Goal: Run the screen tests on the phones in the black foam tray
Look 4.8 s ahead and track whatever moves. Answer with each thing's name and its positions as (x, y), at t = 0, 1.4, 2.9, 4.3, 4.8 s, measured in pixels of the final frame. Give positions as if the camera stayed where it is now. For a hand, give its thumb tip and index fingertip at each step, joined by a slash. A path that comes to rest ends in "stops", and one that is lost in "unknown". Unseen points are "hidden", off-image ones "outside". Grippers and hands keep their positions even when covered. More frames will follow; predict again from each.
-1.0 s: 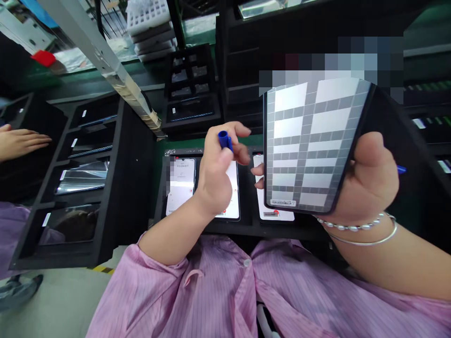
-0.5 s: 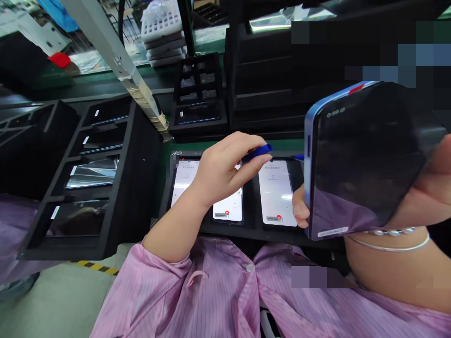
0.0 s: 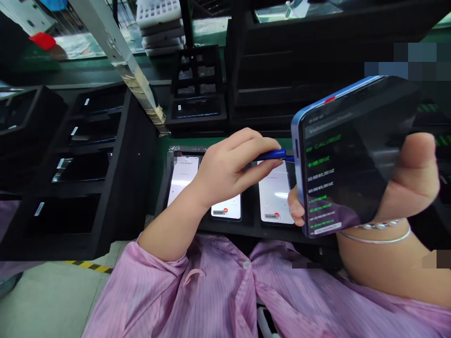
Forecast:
blue-edged smartphone: (352, 155) (293, 168) (309, 144) (247, 186) (77, 174)
blue stylus pen: (279, 155) hidden (267, 134) (121, 287) outside
left hand: (280, 164)/(285, 154) (270, 167)/(264, 171) (250, 125)/(262, 124) unknown
right hand: (437, 121)/(329, 134) (319, 147)/(281, 164) (369, 118)/(288, 135) (250, 158)/(224, 173) (53, 142)/(51, 163)

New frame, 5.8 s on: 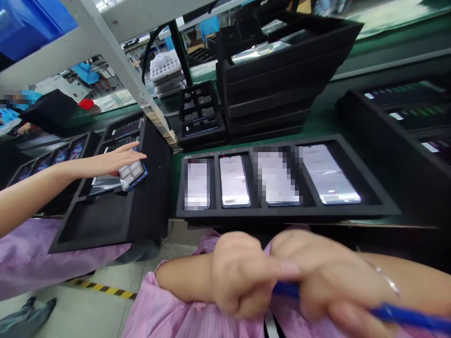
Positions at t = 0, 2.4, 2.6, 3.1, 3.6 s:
right hand: (320, 318)/(294, 321) (314, 175)/(310, 174) (317, 186)/(311, 178) (317, 195)/(306, 188) (310, 197)/(296, 183)

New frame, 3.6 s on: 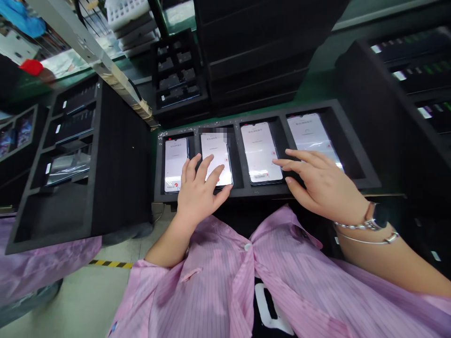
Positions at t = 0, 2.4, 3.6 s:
left hand: (228, 184)/(222, 167) (195, 116)/(187, 108) (205, 142)/(196, 141)
right hand: (288, 178)/(276, 163) (276, 91)/(280, 86) (259, 135)/(258, 127)

